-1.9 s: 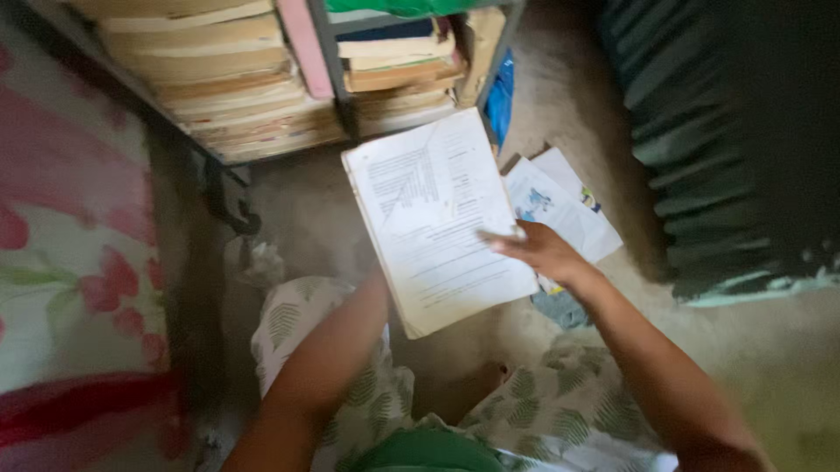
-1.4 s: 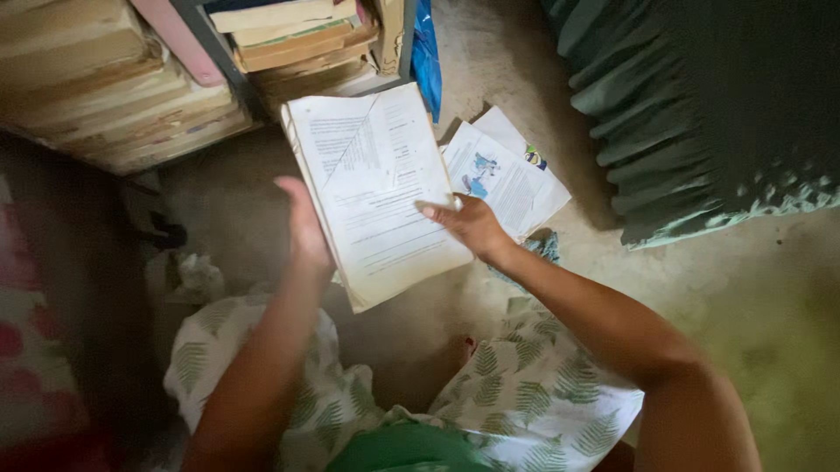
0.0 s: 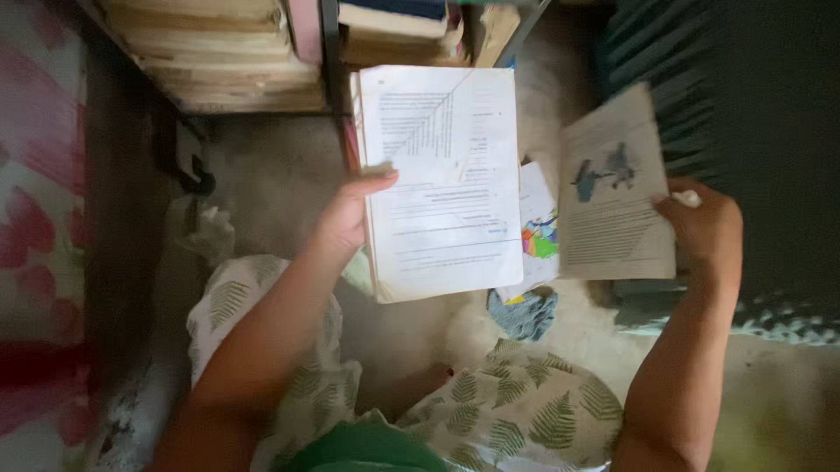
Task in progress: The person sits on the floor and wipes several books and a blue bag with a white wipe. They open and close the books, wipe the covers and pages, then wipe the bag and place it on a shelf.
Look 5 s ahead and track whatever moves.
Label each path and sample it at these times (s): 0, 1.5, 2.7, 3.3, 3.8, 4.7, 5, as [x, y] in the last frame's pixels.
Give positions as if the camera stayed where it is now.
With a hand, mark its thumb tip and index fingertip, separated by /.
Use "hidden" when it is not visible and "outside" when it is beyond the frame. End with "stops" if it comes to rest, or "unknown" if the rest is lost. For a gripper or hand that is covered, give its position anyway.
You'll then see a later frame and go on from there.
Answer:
worn book with orange cover: [438, 184] [363, 190] [402, 168] [413, 172] [420, 184] [453, 186] [427, 189]
loose page with blue illustration: [614, 190] [436, 188] [416, 164] [430, 166] [474, 160] [510, 160] [455, 161]
white wipe: [686, 198] [536, 192] [504, 196] [513, 198] hidden hidden hidden
left hand: [398, 171]/[423, 168] [359, 175]/[393, 172] [374, 151]/[387, 144] [385, 152]/[383, 140] [403, 166]/[363, 111] [447, 208]/[405, 127] [415, 174]/[409, 141]
right hand: [657, 206]/[665, 191] [508, 179]/[503, 178] [466, 187]/[467, 179] [482, 190]/[476, 175] [496, 186]/[464, 178] [481, 210]/[462, 195] [480, 183]/[447, 184]

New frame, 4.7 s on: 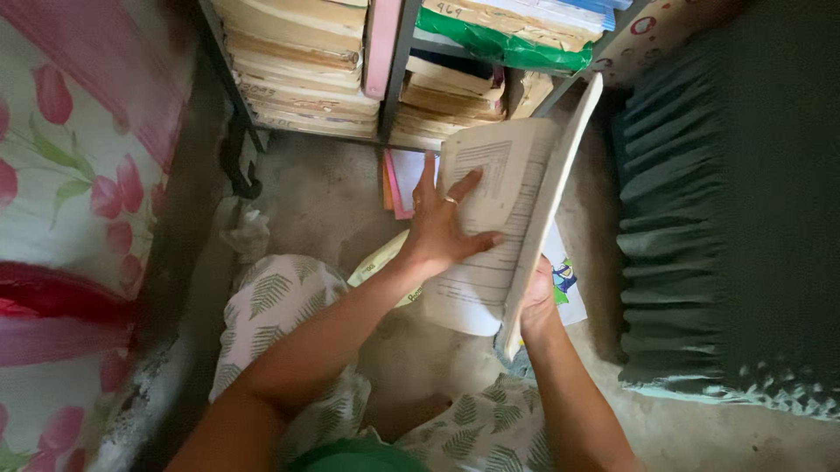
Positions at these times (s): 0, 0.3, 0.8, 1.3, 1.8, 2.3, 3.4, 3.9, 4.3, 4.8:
worn book with orange cover: [499, 229] [477, 228] [480, 237] [467, 230] [469, 219] [464, 228] [450, 233] [450, 236] [444, 215] [436, 184]
loose page with blue illustration: [551, 216] [507, 208] [546, 224] [474, 230] [476, 221] [468, 229] [458, 235] [454, 237] [450, 217] [441, 186]
white wipe: hidden hidden hidden [546, 238] [548, 242] [540, 250] [583, 188] [536, 156] [515, 174] [492, 194]
left hand: [497, 245]/[475, 175] [472, 213]/[472, 187] [439, 176]/[447, 183] [412, 157]/[433, 156] [438, 190]/[425, 163] [416, 173]/[444, 182] [423, 183]/[428, 172] [429, 184]/[437, 165] [409, 166]/[414, 151] [395, 146]/[403, 131]
right hand: [515, 255]/[499, 239] [520, 232]/[490, 228] [528, 238]/[499, 231] [518, 235]/[514, 224] [515, 233]/[519, 229] [514, 239]/[509, 231] [583, 207]/[617, 187] [469, 196]/[533, 155] [439, 221]/[494, 175] [457, 230]/[490, 200]

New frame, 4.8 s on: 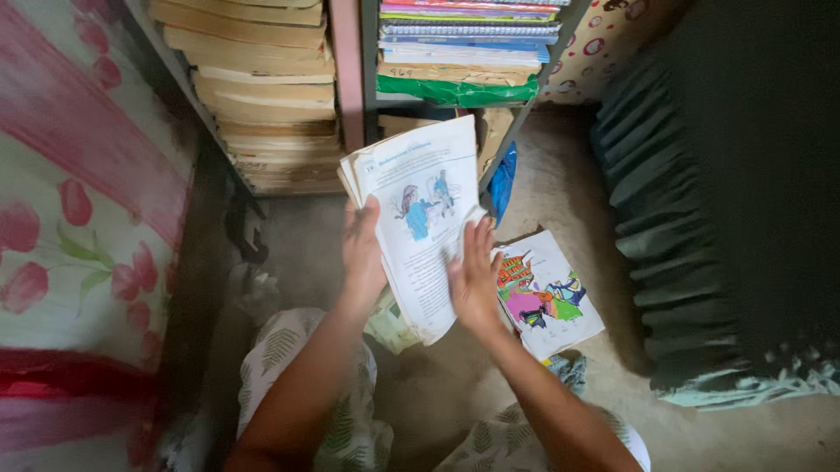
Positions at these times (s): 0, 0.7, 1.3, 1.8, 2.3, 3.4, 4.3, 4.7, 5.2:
worn book with orange cover: [417, 226] [458, 216] [452, 243] [476, 281] [467, 281] [467, 268] [455, 204] [452, 207] [466, 214]
loose page with blue illustration: [423, 226] [455, 216] hidden hidden hidden hidden hidden hidden hidden
white wipe: [474, 219] [513, 242] [480, 279] [452, 256] [458, 247] [544, 233] [385, 220] [389, 215] [413, 150]
left hand: [370, 203]/[376, 188] [424, 224]/[372, 189] [412, 216]/[431, 209] [440, 254]/[460, 235] [442, 254]/[458, 257] [415, 217]/[445, 217] [378, 226]/[398, 189] [397, 200]/[432, 183] [404, 208]/[426, 188]
right hand: [451, 261]/[475, 225] [485, 240]/[497, 232] [469, 286]/[478, 257] [439, 286]/[469, 226] [450, 307]/[466, 233] [521, 226]/[502, 224] [400, 295]/[392, 221] [391, 291]/[398, 210] [400, 246]/[408, 167]

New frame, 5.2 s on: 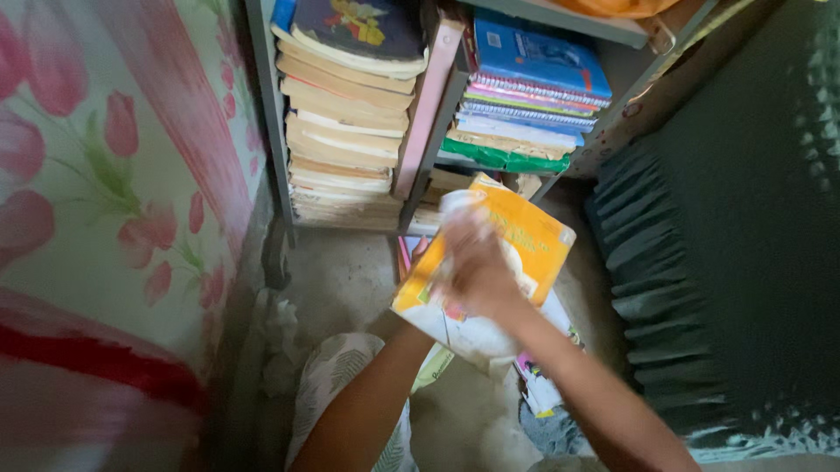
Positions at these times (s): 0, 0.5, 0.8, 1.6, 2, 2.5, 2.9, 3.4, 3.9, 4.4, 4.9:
worn book with orange cover: [488, 269] [486, 244] [536, 249] [505, 258] [482, 225] [481, 226] [473, 224] [498, 251] [496, 269] [496, 260] [487, 257]
loose page with blue illustration: hidden hidden [536, 251] [507, 259] [486, 226] [483, 226] [475, 224] [502, 252] [498, 269] [499, 261] [488, 257]
white wipe: [458, 206] [491, 243] [660, 251] [483, 188] [450, 234] [455, 269] [444, 232] [432, 186] [463, 218] [470, 198] [475, 208]
left hand: [429, 256]/[454, 241] [417, 222]/[477, 221] [448, 251]/[454, 240] [454, 262]/[458, 236] [437, 246]/[446, 228] [430, 238]/[445, 222] [418, 236]/[434, 223] [436, 261]/[436, 231] [450, 272]/[456, 251] [443, 263]/[450, 239] [440, 262]/[446, 240]
right hand: [434, 293]/[451, 220] [524, 303]/[503, 258] [623, 269]/[619, 242] [451, 270]/[481, 209] [425, 317]/[451, 247] [456, 301]/[481, 245] [523, 289]/[509, 265] [443, 255]/[436, 218] [472, 238]/[467, 206] [451, 251]/[476, 192] [467, 233]/[482, 202]

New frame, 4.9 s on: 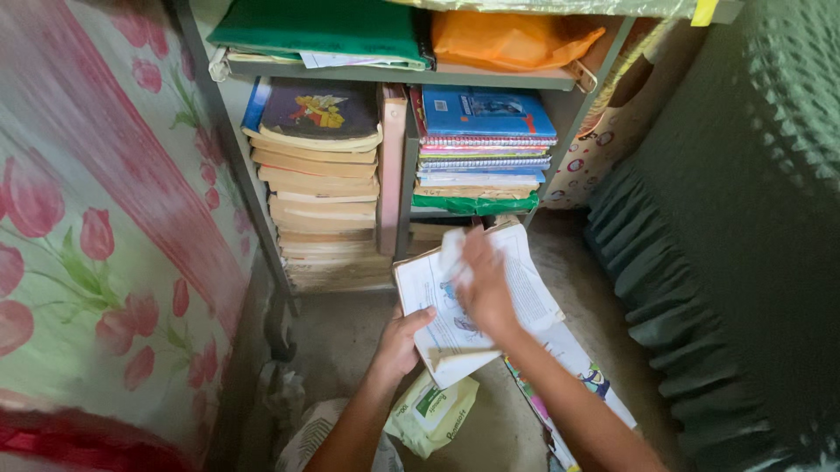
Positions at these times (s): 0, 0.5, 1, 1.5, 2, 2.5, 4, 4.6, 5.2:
worn book with orange cover: [478, 299] [466, 283] [450, 282] [469, 283] [481, 343] [479, 320] [464, 314] [440, 267] [448, 273]
loose page with blue illustration: [479, 299] [469, 283] [451, 282] [467, 279] [484, 345] [483, 323] [466, 316] [452, 273] [457, 277]
white wipe: [454, 254] [440, 302] [502, 269] [558, 238] [523, 260] hidden [443, 267] [479, 289] [468, 291]
left hand: [432, 312]/[436, 289] [422, 295]/[435, 284] [399, 296]/[420, 276] [378, 295]/[411, 280] [458, 338]/[462, 303] [452, 324]/[447, 281] [444, 313]/[440, 294] [433, 301]/[427, 290] [439, 312]/[432, 294]
right hand: [452, 280]/[460, 248] [447, 317]/[454, 273] [489, 270]/[527, 235] [540, 238]/[542, 242] [503, 272]/[510, 269] [437, 350]/[440, 280] [459, 284]/[437, 256] [469, 322]/[459, 304] [477, 304]/[470, 283]

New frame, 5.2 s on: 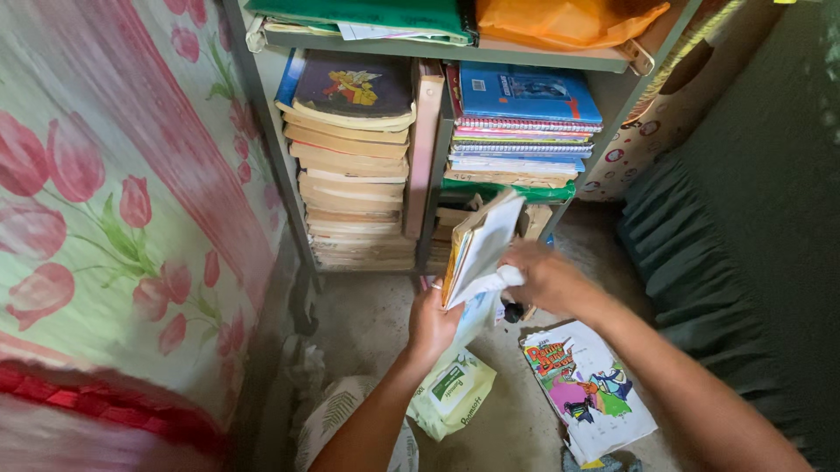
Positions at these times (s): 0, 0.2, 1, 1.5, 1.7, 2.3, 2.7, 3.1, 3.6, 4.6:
worn book with orange cover: [475, 260] [483, 315] [511, 346] [484, 300] [484, 298] [459, 283] [474, 280] [455, 287] [446, 318] [474, 345]
loose page with blue illustration: [484, 265] [489, 317] [515, 352] [486, 303] [490, 298] [463, 288] [477, 282] [443, 293] hidden hidden
white wipe: [496, 281] [493, 273] [482, 241] [484, 264] [485, 273] hidden hidden hidden [490, 278] hidden
left hand: [463, 299]/[457, 280] [478, 315]/[474, 287] [483, 327]/[490, 305] [468, 298]/[470, 272] [468, 295]/[467, 267] [454, 286]/[464, 262] [445, 278]/[451, 258] [428, 270]/[438, 265] [469, 265]/[499, 272] [465, 283]/[518, 262]
right hand: [505, 294]/[499, 272] [526, 245]/[512, 231] [489, 322]/[477, 263] [546, 249]/[543, 244] [459, 329]/[472, 275] [511, 301]/[481, 299] [528, 303]/[516, 302] [489, 347]/[489, 332] [484, 316]/[491, 273] [454, 267]/[490, 228]

